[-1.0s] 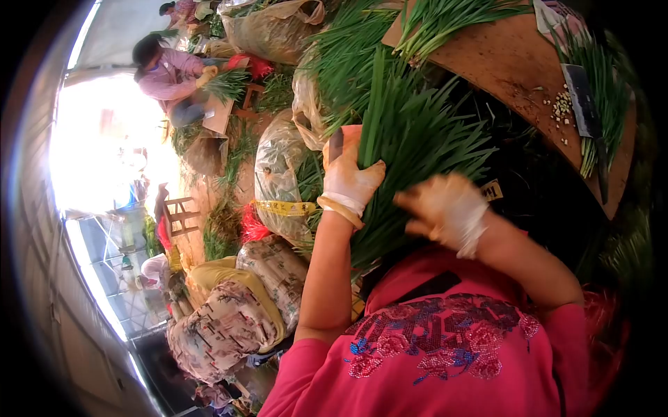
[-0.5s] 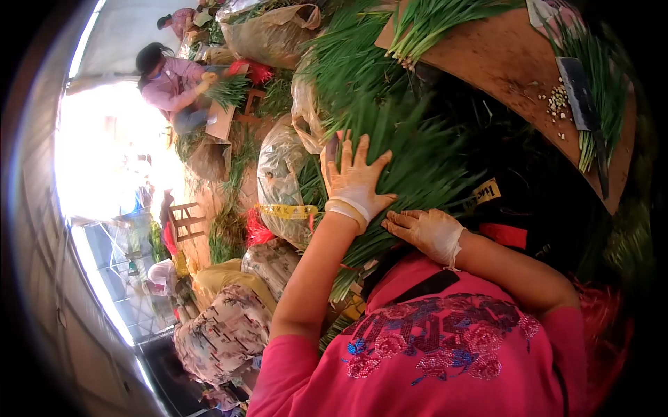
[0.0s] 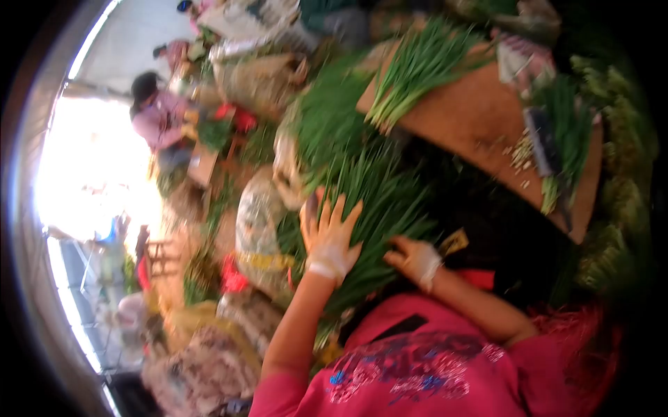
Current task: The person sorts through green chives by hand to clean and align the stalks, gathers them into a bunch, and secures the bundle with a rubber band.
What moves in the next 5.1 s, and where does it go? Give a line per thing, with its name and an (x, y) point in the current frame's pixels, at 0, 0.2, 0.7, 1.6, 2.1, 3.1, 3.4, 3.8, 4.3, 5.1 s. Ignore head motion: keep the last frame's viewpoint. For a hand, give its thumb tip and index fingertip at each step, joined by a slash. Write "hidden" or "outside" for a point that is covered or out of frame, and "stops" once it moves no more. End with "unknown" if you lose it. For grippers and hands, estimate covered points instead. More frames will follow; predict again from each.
large bunch of green chives tied with a red band: (367, 227) (367, 226) (366, 214) (352, 227) (347, 228) (340, 227) (340, 228) (344, 228) (342, 228) (352, 222)
left hand: (359, 246)/(360, 203) (366, 247)/(367, 208) (379, 282)/(377, 226) (337, 238)/(325, 197) (332, 240)/(322, 199) (326, 242)/(316, 201) (327, 242)/(316, 202) (328, 242)/(318, 202) (329, 241)/(318, 200) (353, 258)/(328, 206)
right hand: (386, 258)/(389, 242) (377, 262)/(382, 250) (426, 219)/(421, 211) (376, 201)/(368, 193) (359, 169)/(355, 169) (357, 206)/(349, 205) (362, 242)/(354, 240) (352, 244)/(356, 239) (368, 243)/(357, 240) (383, 255)/(384, 246)

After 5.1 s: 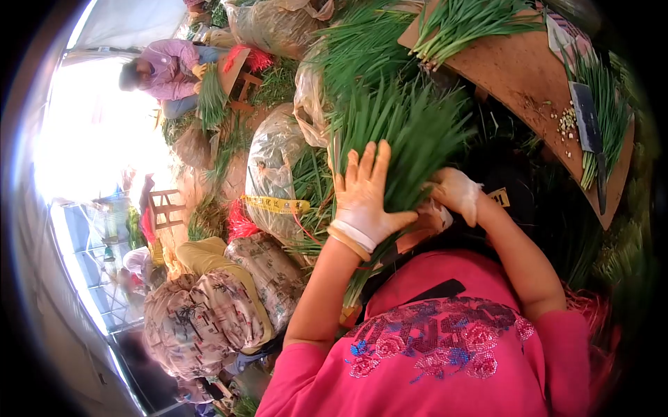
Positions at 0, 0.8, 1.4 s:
large bunch of green chives tied with a red band: (397, 162) (392, 162) (382, 166)
left hand: (397, 203)/(375, 140) (370, 198)/(355, 145) (362, 196)/(350, 148)
right hand: (426, 202)/(425, 192) (417, 199)/(425, 189) (426, 189)/(423, 183)

